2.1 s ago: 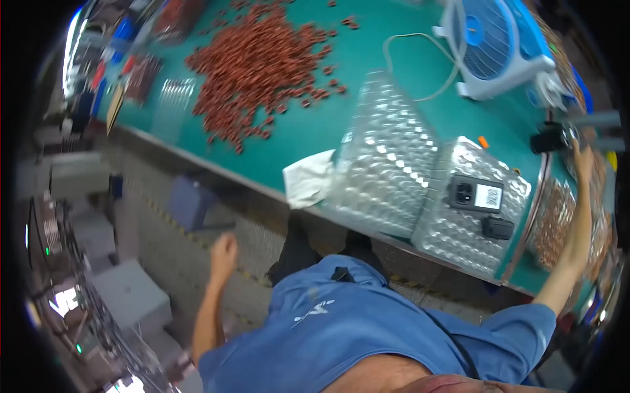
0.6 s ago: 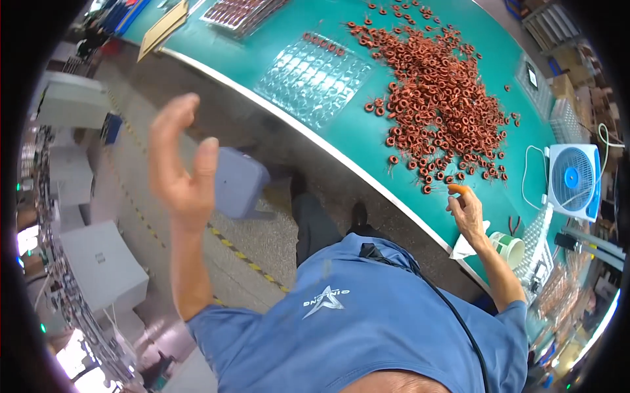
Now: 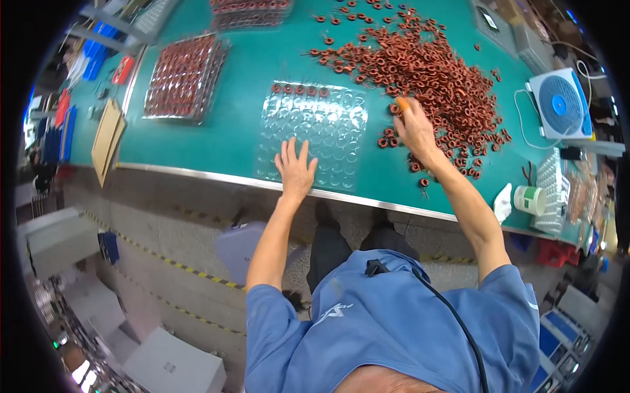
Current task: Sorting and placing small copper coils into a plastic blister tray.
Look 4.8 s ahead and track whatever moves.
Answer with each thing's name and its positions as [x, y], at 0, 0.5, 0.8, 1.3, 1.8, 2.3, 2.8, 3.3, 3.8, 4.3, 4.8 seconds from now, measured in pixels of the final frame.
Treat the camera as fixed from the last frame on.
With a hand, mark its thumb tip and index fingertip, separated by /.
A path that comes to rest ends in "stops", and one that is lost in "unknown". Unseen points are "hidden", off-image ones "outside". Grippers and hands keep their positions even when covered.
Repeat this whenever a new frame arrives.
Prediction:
clear plastic blister tray: [312, 136] [322, 140] [324, 138] stops
small copper coil: hidden hidden hidden hidden hidden hidden hidden hidden hidden [370, 52] [388, 139]
left hand: [314, 159]/[304, 140] [319, 169]/[321, 151] stops
right hand: [396, 118]/[401, 99] [400, 98]/[402, 89] [363, 83]/[374, 85] [373, 88]/[372, 85] [349, 80]/[360, 75] [362, 73]/[363, 70] [361, 72]/[364, 71] [392, 71]/[392, 70] [350, 75]/[346, 71] [369, 56]/[370, 53] [395, 135]/[390, 132]

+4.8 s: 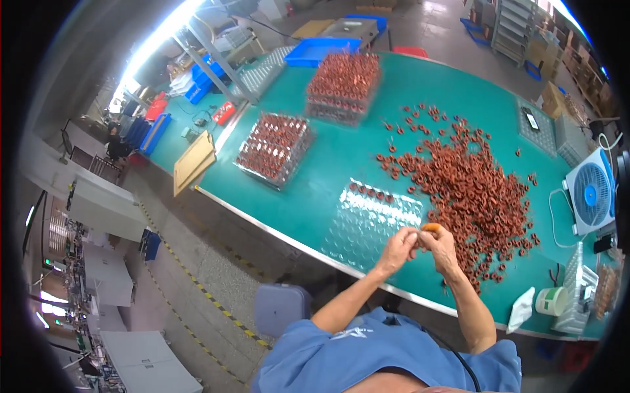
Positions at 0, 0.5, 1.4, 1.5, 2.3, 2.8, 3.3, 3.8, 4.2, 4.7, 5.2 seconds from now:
small copper coil: [417, 234] [434, 244] [432, 250] [432, 251] [437, 264] [437, 256] [434, 267] [431, 276] [417, 255] [370, 243] [399, 197]
left hand: [414, 233]/[417, 233] [431, 246]/[436, 247] [426, 254]/[430, 245] [426, 255]/[430, 246] [433, 266]/[436, 267] [434, 258]/[437, 251] [435, 275]/[434, 261] [428, 277]/[434, 263] [412, 256]/[421, 253] [370, 243]/[379, 243] [371, 238]/[367, 224]
right hand: [423, 231]/[420, 229] [439, 240]/[435, 241] [440, 251]/[434, 253] [443, 250]/[435, 254] [444, 254]/[440, 255] [446, 257]/[442, 255] [443, 263]/[440, 267] [446, 269]/[442, 273] [421, 258]/[418, 262] [389, 241]/[394, 235] [405, 196]/[407, 195]

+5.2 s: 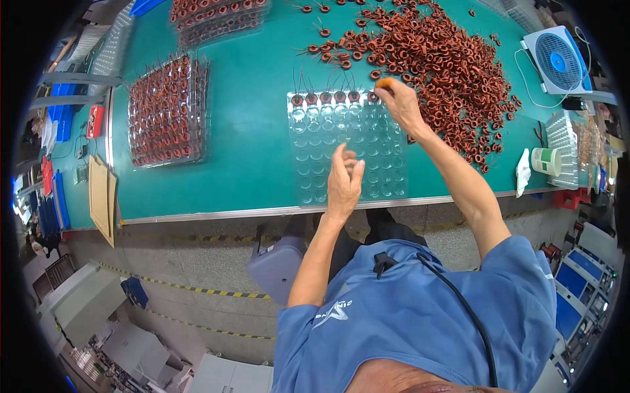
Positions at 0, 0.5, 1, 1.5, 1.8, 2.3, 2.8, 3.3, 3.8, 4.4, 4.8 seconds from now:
small copper coil: hidden hidden [420, 95] [454, 132] [464, 145] [475, 154] [458, 147] [451, 150] [443, 150] [457, 141] [461, 155]
left hand: [361, 162]/[345, 145] [366, 193]/[356, 179] [370, 199]/[364, 187] [469, 140]/[470, 145] [494, 166]/[489, 157] [491, 168]/[490, 164] [490, 172]/[490, 157] [482, 178]/[478, 163] [466, 178]/[467, 168] [484, 166]/[481, 151] [486, 185]/[483, 167]
right hand: [377, 92]/[377, 89] [361, 93]/[360, 81] [426, 107]/[429, 94] [474, 162]/[487, 132] [498, 151]/[484, 149] [509, 179]/[513, 175] [495, 171]/[481, 162] [503, 159]/[489, 149] [480, 164]/[471, 162] [493, 162]/[484, 168] [496, 171]/[488, 176]

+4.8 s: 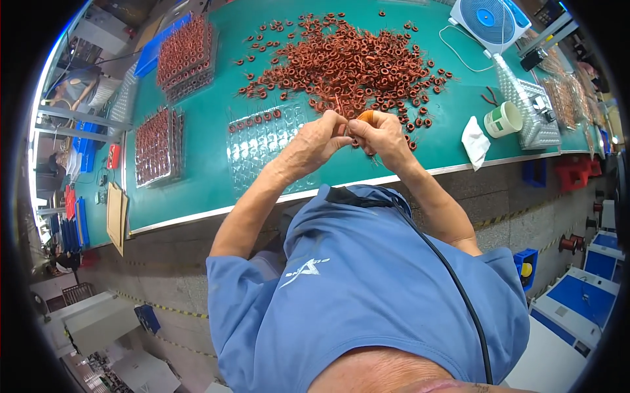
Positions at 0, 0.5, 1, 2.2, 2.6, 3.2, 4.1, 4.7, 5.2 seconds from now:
small copper coil: [345, 129] [333, 125] [325, 133] [287, 109] stops
small copper coil: hidden hidden hidden hidden hidden [361, 105] [358, 123] [374, 127] [367, 120]
left hand: [350, 138]/[342, 124] [333, 127]/[339, 115] [325, 136]/[333, 141] [261, 208]/[259, 201] [284, 195]/[284, 189] [332, 149]/[331, 143] [361, 128]/[360, 119] [372, 132]/[373, 127] [360, 121]/[361, 118]
right hand: [352, 121]/[354, 131] [349, 116]/[350, 122] [331, 136]/[330, 125] [294, 105]/[293, 95] [325, 139]/[325, 137] [359, 118]/[358, 114] [371, 112]/[370, 112] [378, 117]/[375, 123] [380, 114]/[378, 122]

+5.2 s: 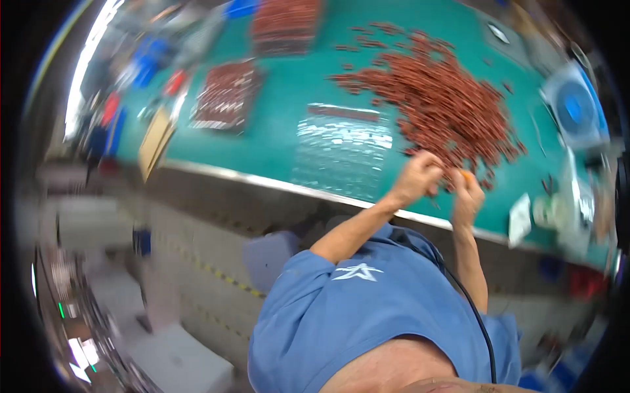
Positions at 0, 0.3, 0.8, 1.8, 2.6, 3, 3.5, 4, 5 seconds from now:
small copper coil: [442, 171] [409, 169] [425, 177] [409, 182] [412, 197] [430, 193] [422, 177] [413, 184] [380, 124]
left hand: [437, 170]/[438, 167] [407, 169]/[408, 165] [418, 178]/[421, 175] [410, 183]/[412, 184] [407, 207]/[408, 194] [432, 203]/[426, 191] [418, 186]/[422, 172] [406, 185]/[412, 188] [324, 204]/[326, 199]
right hand: [454, 170]/[449, 176] [422, 173]/[418, 175] [437, 176]/[425, 184] [436, 181]/[428, 184] [418, 196]/[415, 203] [441, 192]/[438, 197] [429, 186]/[427, 175] [415, 188]/[418, 181] [386, 121]/[386, 116]

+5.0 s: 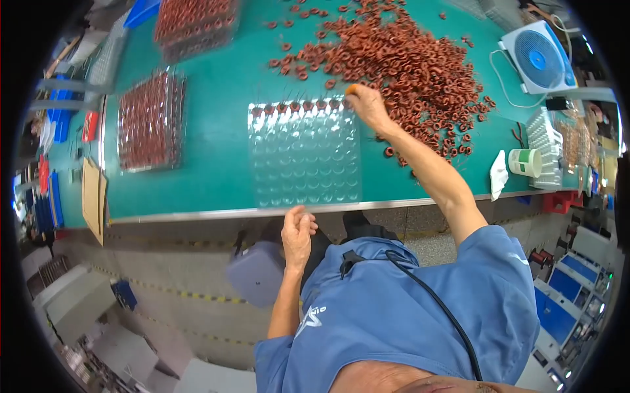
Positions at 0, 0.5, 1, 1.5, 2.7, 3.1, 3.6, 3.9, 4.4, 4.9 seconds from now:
small copper coil: hidden hidden [379, 141] [409, 147] [411, 181] [413, 180] [409, 174] [411, 176] [409, 188] [412, 192]
left hand: [307, 214]/[305, 207] [333, 198]/[332, 192] [357, 189]/[355, 182] [383, 167]/[378, 160] [414, 186]/[413, 177] [416, 181]/[410, 177] [413, 167]/[410, 166] [423, 182]/[419, 173] [411, 185]/[410, 183] [416, 196]/[414, 190]
right hand: [352, 97]/[350, 91] [379, 158]/[379, 151] [383, 156]/[382, 149] [413, 158]/[409, 150] [423, 182]/[418, 182] [429, 178]/[422, 174] [426, 174]/[410, 167] [423, 173]/[409, 176] [435, 182]/[424, 175] [428, 186]/[418, 186]

